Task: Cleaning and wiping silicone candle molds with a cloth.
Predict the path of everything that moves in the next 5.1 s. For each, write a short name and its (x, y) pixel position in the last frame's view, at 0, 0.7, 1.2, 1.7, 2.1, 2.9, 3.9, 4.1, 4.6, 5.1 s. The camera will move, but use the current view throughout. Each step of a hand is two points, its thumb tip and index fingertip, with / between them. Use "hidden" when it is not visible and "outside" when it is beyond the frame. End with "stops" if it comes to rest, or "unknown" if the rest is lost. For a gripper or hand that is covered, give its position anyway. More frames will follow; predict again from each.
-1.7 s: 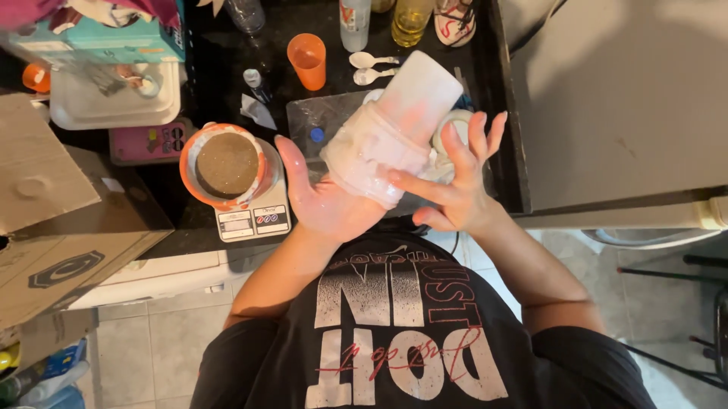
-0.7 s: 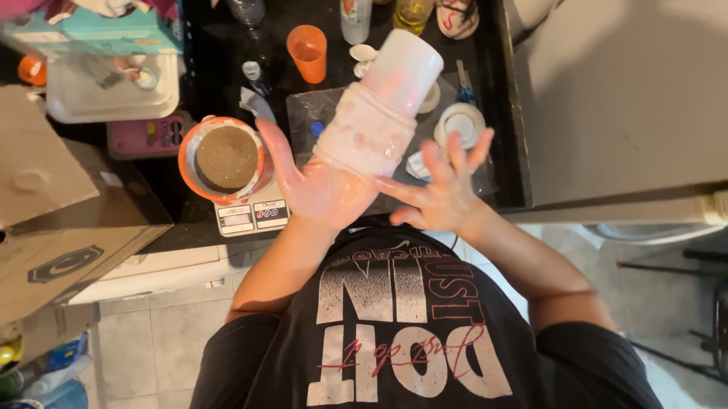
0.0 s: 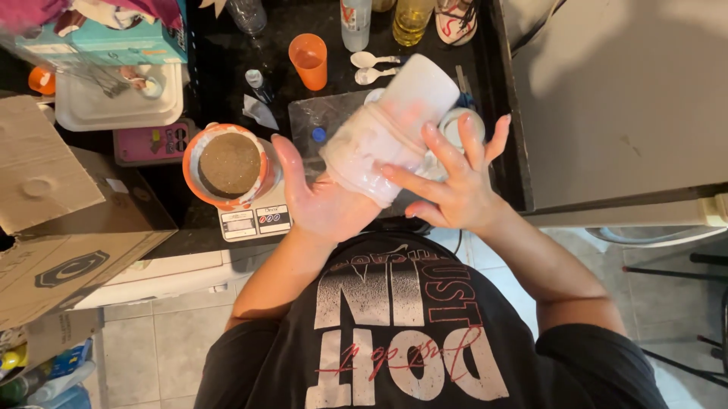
translucent white silicone mold: (389, 131) (381, 128) (381, 129) (387, 147) (384, 154) (404, 194) (390, 140) (384, 144) (392, 143) (385, 124)
left hand: (276, 137)/(394, 114) (262, 149)/(382, 112) (273, 168)/(379, 106) (280, 183)/(383, 120) (252, 158)/(379, 122) (266, 173)/(386, 124) (428, 219)/(423, 147) (424, 226)/(415, 139) (435, 242)/(428, 144) (425, 193)/(418, 134)
right hand: (401, 215)/(383, 162) (398, 216)/(380, 158) (382, 192)/(371, 114) (415, 188)/(408, 92) (489, 174)/(432, 88) (528, 136)/(382, 147) (415, 180)/(406, 94) (437, 188)/(425, 110) (442, 188)/(439, 103) (403, 213)/(382, 155)

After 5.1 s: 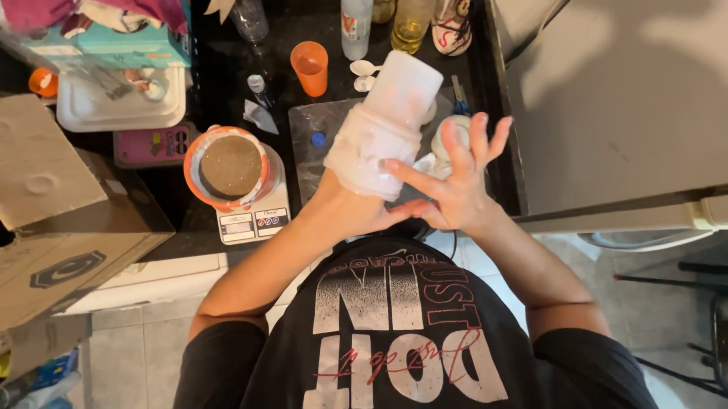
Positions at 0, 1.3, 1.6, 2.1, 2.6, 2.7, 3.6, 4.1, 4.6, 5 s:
translucent white silicone mold: (384, 127) (392, 127) (399, 138) (401, 130) (397, 118) (397, 114) (381, 98) (395, 110) (411, 116) (399, 112)
left hand: (423, 195)/(416, 138) (413, 158)/(418, 114) (412, 164)/(425, 136) (412, 171)/(419, 127) (413, 175)/(415, 116) (412, 176)/(414, 114) (423, 210)/(422, 137) (411, 266)/(430, 146) (314, 227)/(409, 143) (254, 136)/(394, 83)
right hand: (402, 215)/(382, 158) (443, 193)/(432, 130) (397, 210)/(382, 145) (395, 219)/(375, 178) (390, 223)/(373, 188) (406, 227)/(391, 193) (457, 226)/(429, 157) (460, 238)/(416, 176) (420, 247)/(396, 207) (420, 231)/(400, 177)

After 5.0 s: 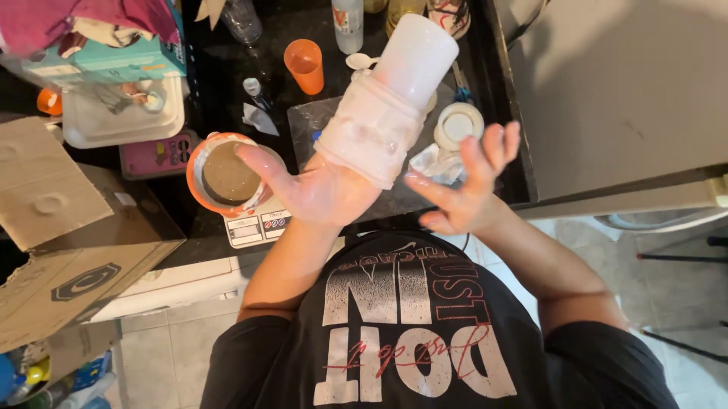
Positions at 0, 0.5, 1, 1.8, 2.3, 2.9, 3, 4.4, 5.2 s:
translucent white silicone mold: (386, 105) (384, 99) (378, 100) (394, 114) (391, 114) (395, 129) (391, 126) (358, 141) (365, 169)
white wiping cloth: (436, 165) (436, 165) (436, 165) (436, 165) (436, 165) hidden hidden (448, 151) (423, 150)
left hand: (242, 142)/(379, 75) (248, 153)/(363, 100) (255, 156)/(360, 93) (260, 145)/(382, 102) (261, 146)/(379, 107) (268, 175)/(388, 98) (264, 175)/(378, 104) (279, 189)/(345, 138) (248, 173)/(351, 137)
right hand: (418, 223)/(394, 171) (391, 224)/(367, 172) (419, 208)/(402, 158) (406, 205)/(377, 150) (393, 226)/(377, 165) (419, 206)/(396, 120) (418, 203)/(397, 117) (451, 152)/(463, 145) (423, 140)/(414, 147)

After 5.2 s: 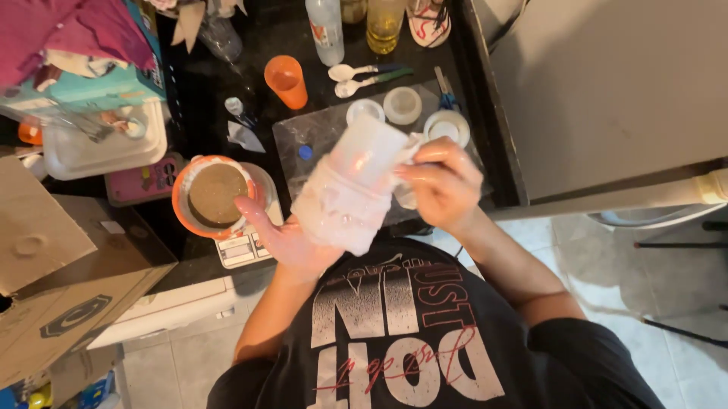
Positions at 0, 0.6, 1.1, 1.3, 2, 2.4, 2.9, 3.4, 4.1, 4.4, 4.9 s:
translucent white silicone mold: (353, 185) (364, 180) (379, 203) (372, 198) (371, 154) (368, 152) (379, 176) (372, 165) (356, 153) (352, 152) (349, 152)
white wiping cloth: (409, 165) (408, 202) (455, 182) (442, 141) (357, 199) (394, 172) (410, 193) (380, 194) (433, 199) (375, 175) (377, 190)
left hand: (235, 193)/(337, 155) (277, 244)/(347, 189) (392, 313)/(393, 192) (390, 317)/(388, 189) (410, 236)/(387, 190) (401, 225)/(384, 187) (384, 285)/(388, 213) (301, 248)/(365, 170) (240, 216)/(337, 154) (248, 225)/(333, 154) (365, 222)/(371, 184)
right hand: (410, 154)/(401, 161) (388, 166)/(388, 164) (461, 164)/(451, 157) (464, 134)/(438, 131) (355, 216)/(369, 225) (392, 190)/(396, 182) (418, 188)/(398, 189) (387, 195)/(369, 188) (441, 193)/(428, 187) (393, 175)/(361, 160) (386, 183)/(369, 173)

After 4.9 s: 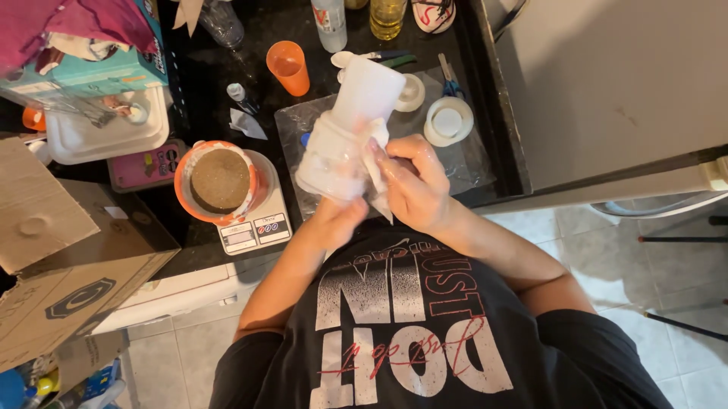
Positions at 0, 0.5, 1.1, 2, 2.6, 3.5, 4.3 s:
translucent white silicone mold: (350, 132) (353, 129) (360, 137) (368, 134) (364, 132) (377, 141) (346, 137)
white wiping cloth: (377, 165) (371, 178) (426, 96) (396, 189) (403, 179) (419, 182) (384, 178)
left hand: (366, 202)/(372, 164) (318, 160)/(361, 130) (302, 154)/(353, 124) (302, 145)/(356, 114) (295, 143)/(352, 112) (333, 175)/(365, 137) (317, 171)/(346, 132)
right hand: (386, 159)/(370, 149) (383, 178)/(367, 172) (412, 122)/(415, 116) (407, 187)/(389, 184) (412, 176)/(387, 171) (414, 132)/(406, 132) (399, 179)/(376, 167)

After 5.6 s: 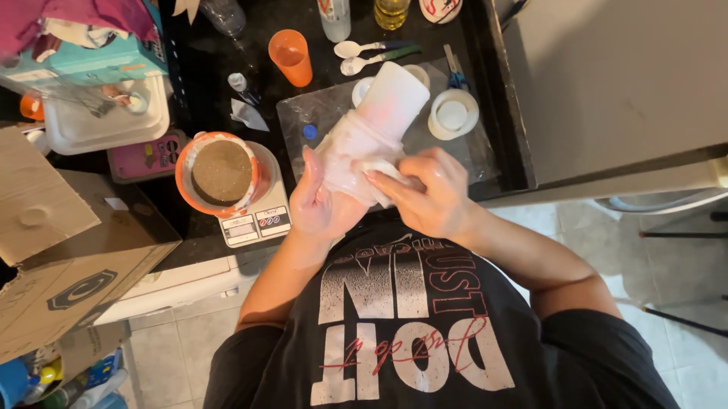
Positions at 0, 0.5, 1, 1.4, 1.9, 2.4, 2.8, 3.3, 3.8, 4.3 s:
translucent white silicone mold: (370, 133) (355, 123) (358, 126) (359, 130) (364, 141) (359, 140) (353, 143) (355, 136) (364, 125) (366, 132)
white wiping cloth: (382, 180) (395, 174) (383, 158) (391, 188) (435, 145) (435, 51) (426, 154) (421, 169) (364, 169) (396, 185)
left hand: (298, 146)/(362, 116) (295, 148)/(350, 109) (287, 136)/(349, 106) (290, 146)/(351, 109) (305, 165)/(360, 127) (316, 166)/(362, 132) (277, 134)/(350, 114) (367, 191)/(366, 145) (336, 160)/(363, 132) (316, 142)/(365, 114)
right hand: (401, 182)/(376, 175) (410, 163)/(376, 157) (395, 160)/(369, 152) (408, 170)/(380, 163) (438, 149)/(413, 141) (438, 71)/(428, 58) (435, 129)/(428, 125) (395, 119)/(399, 124) (387, 173)/(362, 160) (403, 188)/(375, 175)

